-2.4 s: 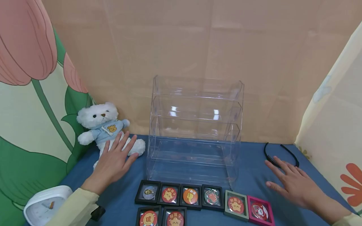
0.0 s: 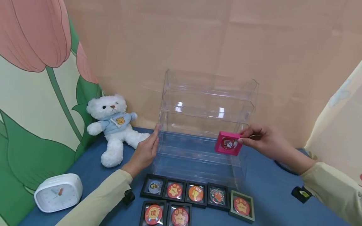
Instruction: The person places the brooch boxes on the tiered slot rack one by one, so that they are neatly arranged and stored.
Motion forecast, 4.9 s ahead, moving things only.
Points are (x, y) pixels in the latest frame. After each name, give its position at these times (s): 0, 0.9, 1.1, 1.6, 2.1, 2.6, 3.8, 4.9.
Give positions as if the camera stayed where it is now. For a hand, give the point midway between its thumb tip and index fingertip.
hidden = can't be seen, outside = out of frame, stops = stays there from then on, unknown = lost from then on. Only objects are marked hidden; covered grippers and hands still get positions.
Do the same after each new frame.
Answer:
pink brooch box: (228, 144) (192, 122) (193, 126) (189, 126) (181, 125) (175, 123) stops
right hand: (237, 140) (197, 121) (197, 123) (196, 124) (187, 122) (180, 121) (179, 123) (235, 220)

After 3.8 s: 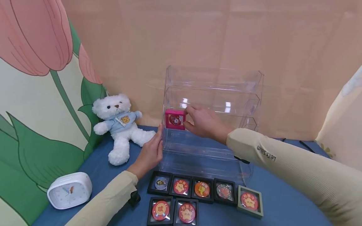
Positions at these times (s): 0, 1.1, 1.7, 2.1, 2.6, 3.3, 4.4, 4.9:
green brooch box: (250, 201) (250, 201) (250, 201) (250, 201) (251, 202) (255, 202) (254, 155) (235, 140)
right hand: (182, 120) (243, 216) (254, 203) (253, 201) (254, 201) (260, 196) (264, 152) (243, 136)

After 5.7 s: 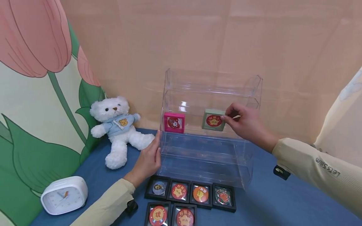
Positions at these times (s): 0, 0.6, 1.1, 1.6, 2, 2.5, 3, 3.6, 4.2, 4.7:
green brooch box: (214, 121) (206, 125) (201, 127) (198, 127) (196, 126) stops
right hand: (222, 119) (213, 123) (207, 125) (204, 125) (202, 125) (201, 125) (200, 124) (214, 137) (225, 193) (228, 195)

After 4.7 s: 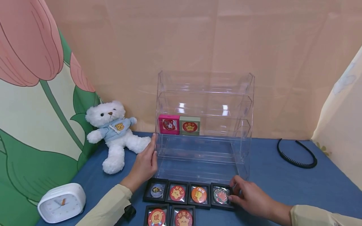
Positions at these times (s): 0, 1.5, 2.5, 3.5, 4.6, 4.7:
black box with dark green and red badge: (222, 196) (231, 204) (230, 208) (232, 178) (220, 131) (219, 128)
right hand: (226, 194) (235, 202) (234, 197) (239, 172) (228, 127) (227, 124)

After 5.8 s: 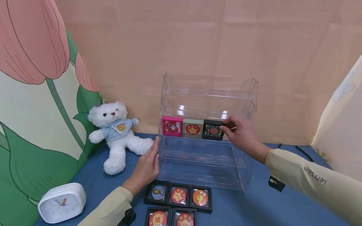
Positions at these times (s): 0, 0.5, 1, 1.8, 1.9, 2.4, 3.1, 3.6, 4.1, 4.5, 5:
black box with orange badge: (200, 198) (200, 198) (200, 198) (200, 198) (200, 198) (200, 198) (201, 197) (206, 199) (218, 207) (222, 211) (226, 214)
right hand: (219, 127) (219, 127) (219, 128) (214, 162) (210, 166) (205, 190) (202, 193) (208, 195) (220, 203) (224, 208) (231, 210)

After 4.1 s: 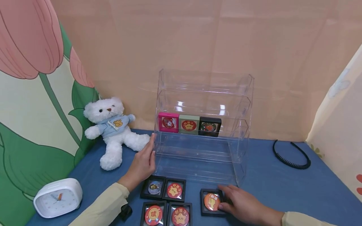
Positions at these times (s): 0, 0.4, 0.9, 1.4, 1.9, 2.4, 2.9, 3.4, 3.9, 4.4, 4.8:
black box with orange badge: (213, 202) (217, 206) (221, 209) (227, 208) (236, 188) (243, 164) (245, 138) (242, 119) (238, 117) (235, 122) (233, 124)
right hand: (215, 198) (219, 203) (226, 205) (233, 200) (243, 182) (252, 161) (255, 135) (252, 116) (247, 113) (242, 119) (240, 122)

